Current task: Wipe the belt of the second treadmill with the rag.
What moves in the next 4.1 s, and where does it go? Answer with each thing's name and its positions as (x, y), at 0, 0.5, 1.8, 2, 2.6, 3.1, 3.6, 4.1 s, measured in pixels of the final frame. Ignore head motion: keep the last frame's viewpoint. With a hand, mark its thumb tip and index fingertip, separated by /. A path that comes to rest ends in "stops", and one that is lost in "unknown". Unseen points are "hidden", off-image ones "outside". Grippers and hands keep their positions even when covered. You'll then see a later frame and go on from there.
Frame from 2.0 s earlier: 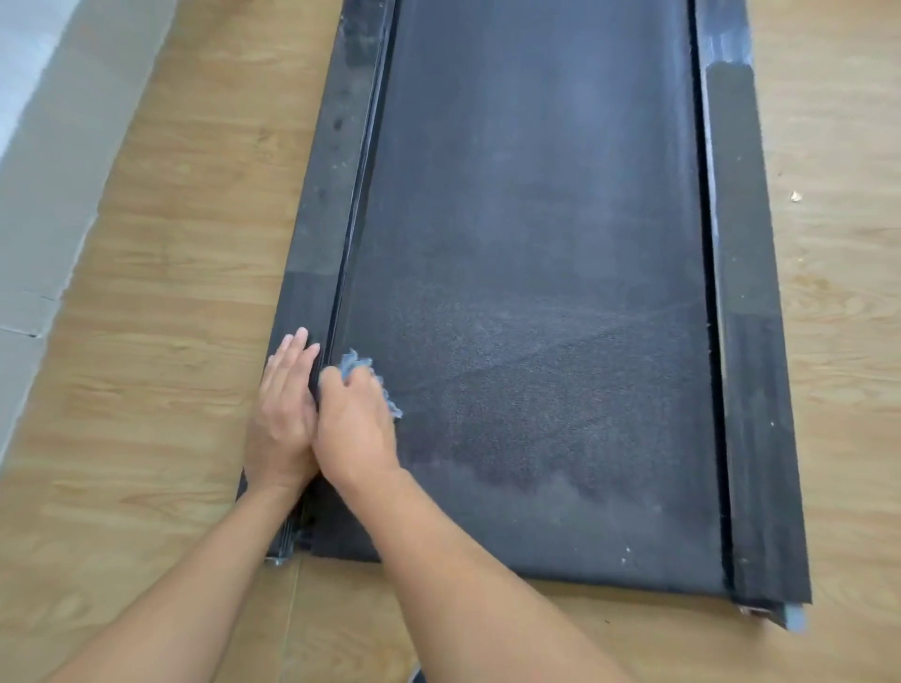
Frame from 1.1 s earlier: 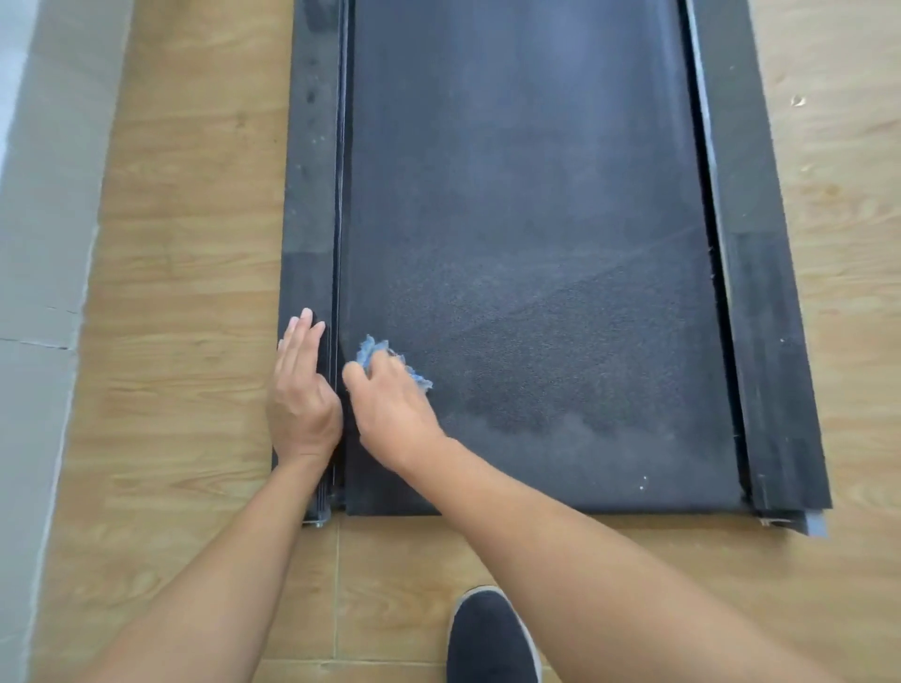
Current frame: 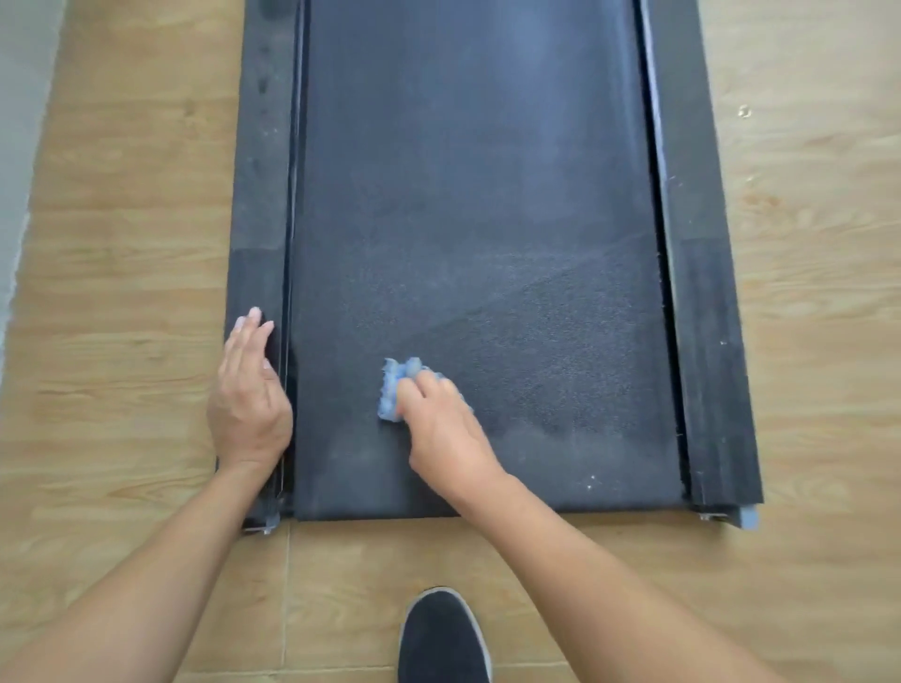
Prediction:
blue patterned rag: (404, 384) (527, 402) (516, 383) (510, 377) (483, 367) (499, 381) (479, 377) (475, 372)
left hand: (258, 365)/(267, 324) (282, 366)/(275, 317) (512, 351)/(502, 344) (496, 351)/(489, 333) (471, 374)/(441, 355) (485, 402)/(464, 399) (514, 480)/(516, 465) (452, 368)/(438, 369)
right hand: (437, 429)/(410, 415) (533, 438)/(517, 430) (531, 353)/(522, 352) (525, 347)/(515, 353) (494, 360)/(493, 341) (514, 378)/(515, 355) (511, 347)/(465, 360) (507, 351)/(486, 330)

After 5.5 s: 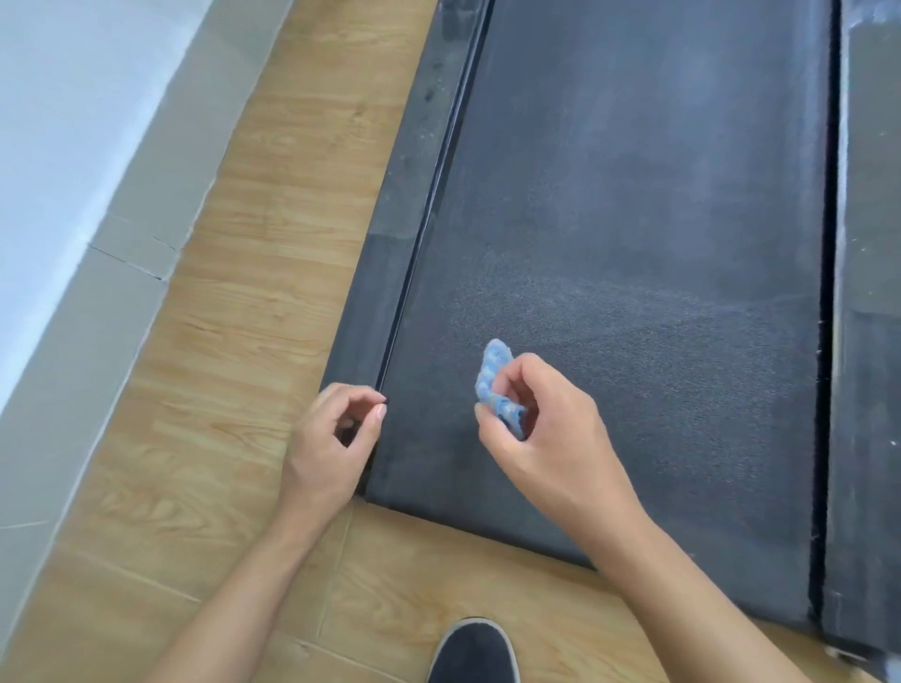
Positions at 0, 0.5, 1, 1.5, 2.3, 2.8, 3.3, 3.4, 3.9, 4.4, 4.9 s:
blue patterned rag: (496, 387) (422, 405) (381, 459) (433, 487) (479, 527) (516, 510) (567, 450) (572, 442) (604, 560) (673, 517) (732, 575)
left hand: (381, 405)/(387, 403) (375, 385)/(414, 362) (371, 386)/(413, 360) (369, 389)/(411, 359) (416, 403)/(408, 359) (420, 402)/(409, 360) (422, 401)/(411, 359) (420, 401)/(410, 360) (497, 427)/(461, 378) (496, 426)/(465, 371) (483, 427)/(463, 377)
right hand: (488, 409)/(506, 410) (415, 441)/(409, 431) (386, 477)/(387, 479) (444, 517)/(439, 512) (477, 578)/(466, 556) (510, 536)/(524, 515) (560, 466)/(572, 459) (576, 461)/(581, 455) (591, 580)/(597, 572) (662, 538)/(672, 531) (732, 588)/(744, 589)

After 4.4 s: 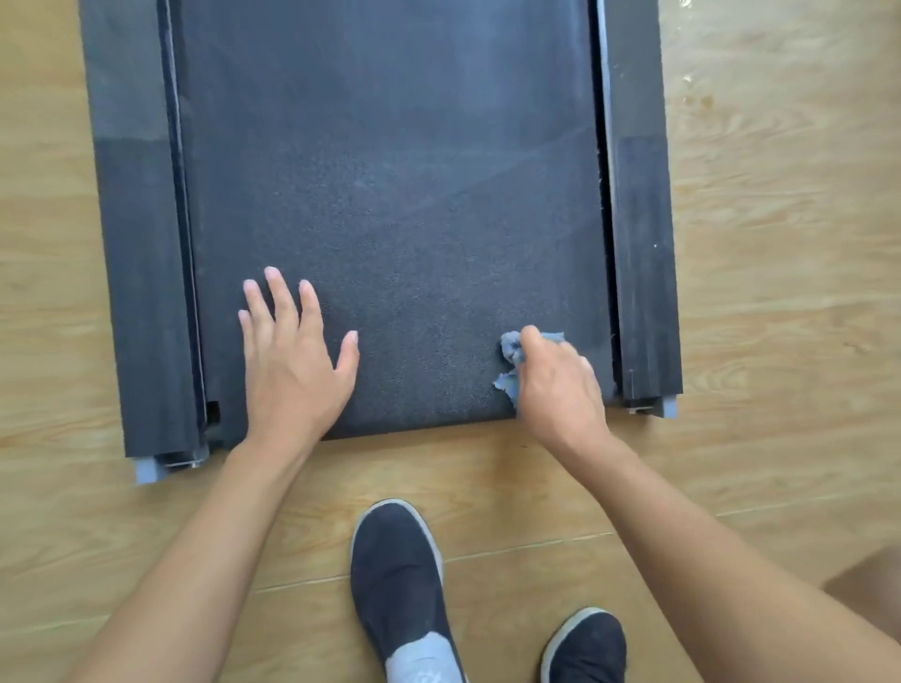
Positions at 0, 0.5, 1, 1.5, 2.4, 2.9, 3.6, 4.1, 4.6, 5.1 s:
blue patterned rag: (517, 358) (564, 385) (558, 354) (514, 313) (518, 317) (533, 291) (268, 311) (585, 325) (388, 305) (592, 337)
left hand: (345, 331)/(295, 284) (334, 337)/(297, 292) (302, 353)/(307, 287) (233, 329)/(309, 290) (203, 293)/(232, 253) (208, 289)/(232, 240) (188, 283)/(218, 238) (198, 286)/(229, 238) (191, 286)/(228, 236) (187, 285)/(222, 240)
right hand: (513, 377)/(517, 369) (566, 395)/(572, 392) (571, 334)/(587, 328) (512, 332)/(531, 306) (533, 333)/(533, 316) (533, 321)/(550, 303) (202, 378)/(212, 307) (550, 383)/(589, 303) (324, 376)/(338, 298) (540, 386)/(593, 317)

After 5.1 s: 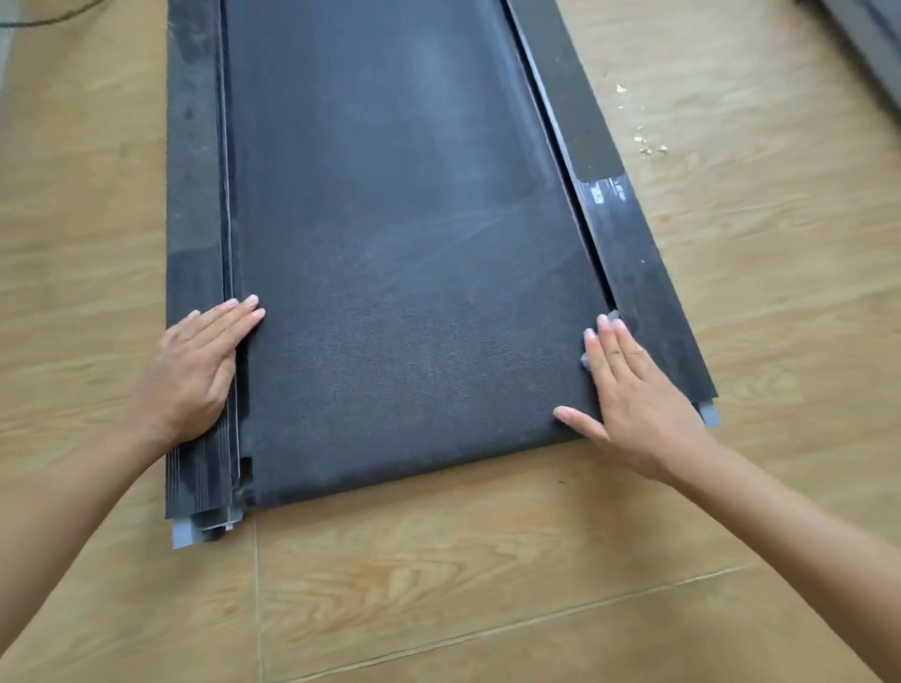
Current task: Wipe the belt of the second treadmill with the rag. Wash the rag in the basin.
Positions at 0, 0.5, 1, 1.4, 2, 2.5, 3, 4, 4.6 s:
blue patterned rag: (598, 346) (443, 342) (383, 398) (608, 395) (304, 464) (592, 396) (292, 431) (546, 247) hidden
left hand: (227, 351)/(258, 313) (228, 353)/(260, 311) (216, 356)/(251, 312) (229, 350)/(261, 310) (236, 358)/(254, 315) (247, 354)/(260, 312) (236, 345)/(260, 317) (423, 254)/(430, 208) unknown
right hand: (556, 401)/(597, 332) (375, 402)/(399, 333) (378, 448)/(384, 384) (568, 462)/(607, 385) (286, 510)/(259, 474) (572, 460)/(597, 379) (259, 515)/(247, 434) (587, 235)/(586, 244) unknown

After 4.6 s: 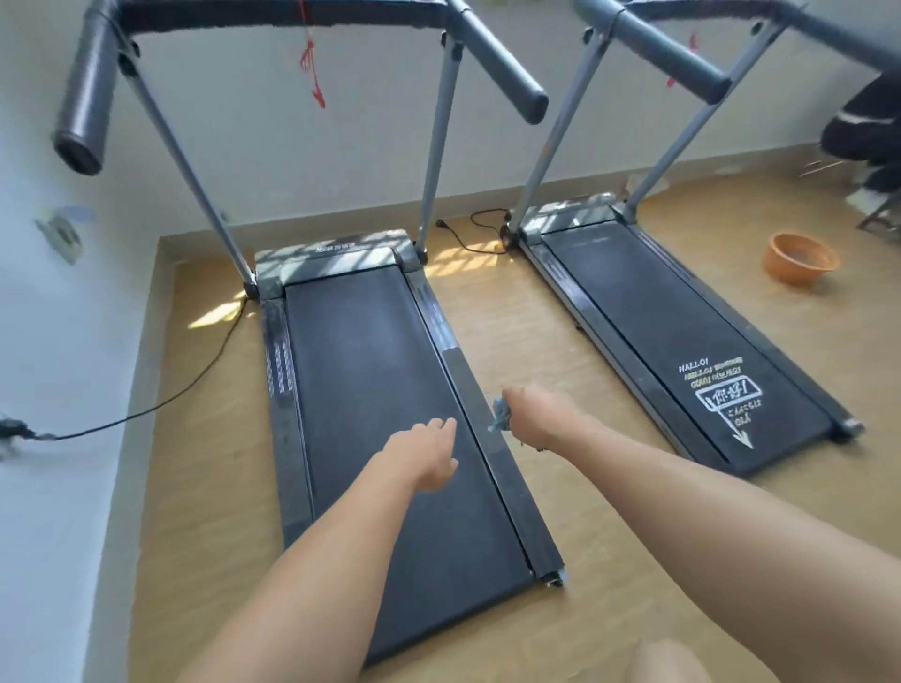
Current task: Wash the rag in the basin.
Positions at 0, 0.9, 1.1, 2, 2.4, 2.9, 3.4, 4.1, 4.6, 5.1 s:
blue patterned rag: (500, 414) outside outside outside outside outside outside (815, 265) (794, 266) (798, 267)
left hand: (452, 453)/(447, 424) outside outside outside outside outside outside (811, 270)/(811, 267) (790, 264)/(787, 268) (784, 268)/(782, 275)
right hand: (521, 414)/(514, 410) outside outside outside outside outside outside (814, 263)/(817, 259) (800, 265)/(797, 267) (795, 254)/(800, 262)

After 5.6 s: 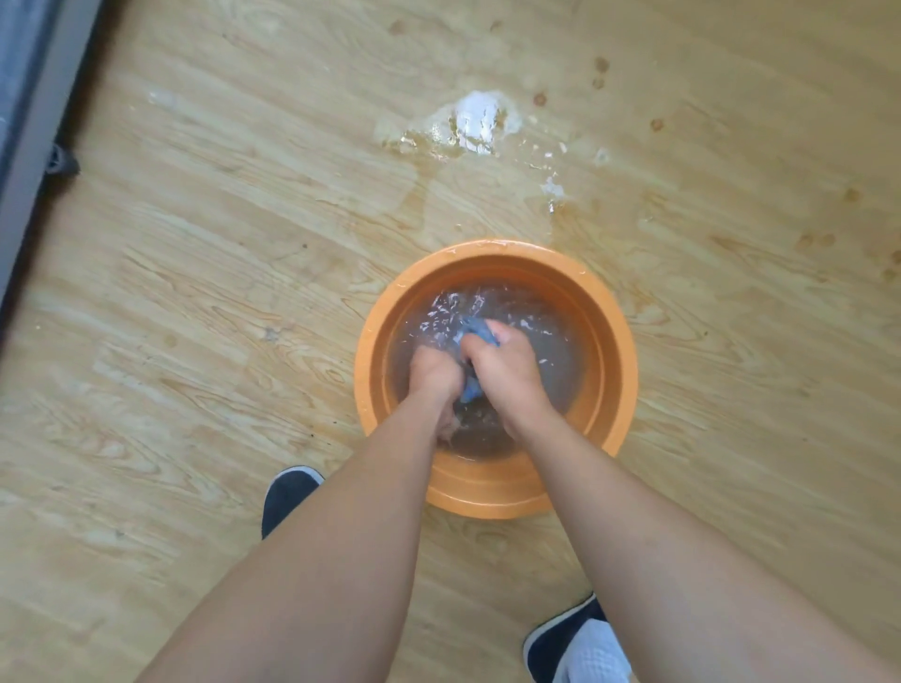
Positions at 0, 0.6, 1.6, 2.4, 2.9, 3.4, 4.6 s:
blue patterned rag: (473, 359) (481, 362) (485, 354) (513, 395) hidden hidden (474, 358)
left hand: (454, 348)/(461, 358) (481, 368)/(452, 351) (446, 347)/(432, 342) (498, 408)/(510, 390) (447, 409)/(456, 408) (484, 327)/(535, 372) (462, 356)/(473, 337)
right hand: (470, 342)/(471, 350) (519, 315)/(517, 325) (519, 345)/(522, 336) (499, 343)/(505, 380) (474, 338)/(501, 379) (487, 368)/(469, 357) (516, 394)/(496, 381)

